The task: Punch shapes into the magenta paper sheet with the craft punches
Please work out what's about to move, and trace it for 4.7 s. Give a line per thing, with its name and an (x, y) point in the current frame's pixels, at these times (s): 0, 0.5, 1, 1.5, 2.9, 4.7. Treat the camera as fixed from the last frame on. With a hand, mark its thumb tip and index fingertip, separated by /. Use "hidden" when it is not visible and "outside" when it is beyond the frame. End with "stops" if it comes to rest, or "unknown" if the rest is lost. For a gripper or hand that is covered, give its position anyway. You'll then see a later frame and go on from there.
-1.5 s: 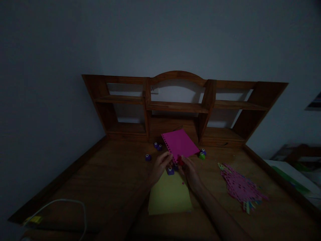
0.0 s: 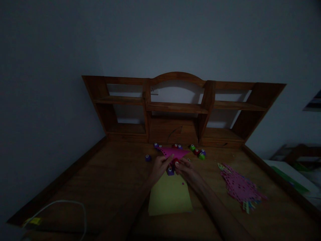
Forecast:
magenta paper sheet: (174, 153) (174, 154) (175, 157) (175, 156) (173, 155) (169, 148)
left hand: (173, 156)/(172, 165) (174, 158)/(173, 168) (175, 158)/(173, 168) (175, 159)/(173, 168) (171, 154)/(170, 164) (169, 152)/(170, 158)

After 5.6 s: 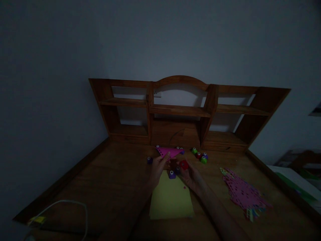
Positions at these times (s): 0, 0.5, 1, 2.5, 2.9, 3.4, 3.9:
magenta paper sheet: (170, 152) (169, 153) (172, 159) stops
red craft punch: (184, 165) (187, 170) (191, 178) (193, 180) (191, 181) stops
left hand: (170, 155)/(171, 159) (170, 154)/(170, 164) (185, 180)/(191, 178) (183, 185)/(192, 181) (183, 189)/(192, 183) (181, 190)/(191, 183) (178, 193)/(189, 183)

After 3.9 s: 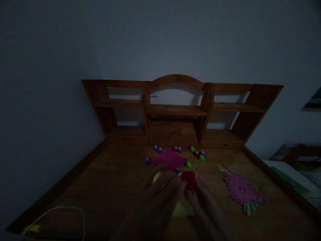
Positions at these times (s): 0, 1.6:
red craft punch: (188, 180) (179, 200)
left hand: (177, 195)/(188, 184) (171, 172)/(187, 168)
right hand: (195, 176)/(190, 173) (182, 204)/(181, 194)

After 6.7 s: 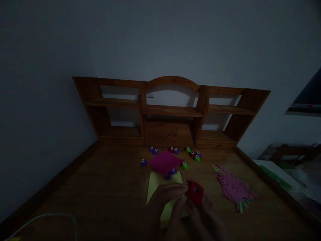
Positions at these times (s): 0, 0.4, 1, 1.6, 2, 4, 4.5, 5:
red craft punch: (195, 193) (180, 182) (186, 183) (183, 189) (194, 194) (192, 200) (213, 182) (216, 186)
left hand: (181, 198)/(186, 192) (153, 185)/(160, 181) (150, 182)/(150, 181) (155, 184)/(155, 182) (170, 203)/(177, 198) (175, 212)/(182, 205) (157, 189)/(161, 185) (166, 166)/(161, 170)
right hand: (202, 197)/(186, 185) (189, 194)/(179, 183) (187, 191)/(186, 183) (185, 194)/(185, 190) (196, 201)/(194, 186) (193, 209)/(195, 193) (217, 186)/(213, 180) (219, 189)/(217, 186)

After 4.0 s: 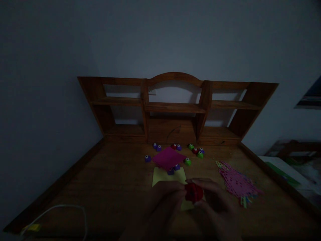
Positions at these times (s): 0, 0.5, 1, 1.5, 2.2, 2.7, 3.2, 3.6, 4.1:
magenta paper sheet: (169, 158) (169, 158) (169, 158) (164, 137) (176, 141) (177, 141) (177, 141) (174, 147) (174, 152)
red craft punch: (194, 192) (215, 176) (219, 181) (189, 173) (180, 160) stops
left hand: (177, 203)/(185, 197) (161, 183)/(165, 179) (169, 161)/(164, 166) (169, 144)/(169, 146) (173, 153)/(171, 157) (174, 155)/(172, 159) (175, 156)/(174, 160) stops
right hand: (195, 201)/(197, 186) (220, 180)/(215, 174) (221, 183)/(219, 180) (186, 182)/(187, 169) (176, 167)/(177, 160) (177, 166)/(178, 160) (178, 163)/(177, 164) (180, 159)/(179, 165) (181, 159)/(181, 166)

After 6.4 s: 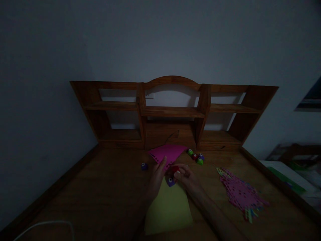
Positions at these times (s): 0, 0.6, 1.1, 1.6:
magenta paper sheet: (168, 154) (164, 156) (160, 157) (160, 157)
red craft punch: (176, 170) (182, 168) (182, 172) hidden
left hand: (167, 160)/(169, 164) (164, 157)/(168, 157) stops
right hand: (176, 173)/(174, 168) (184, 162)/(179, 164) (183, 175)/(180, 171) unknown

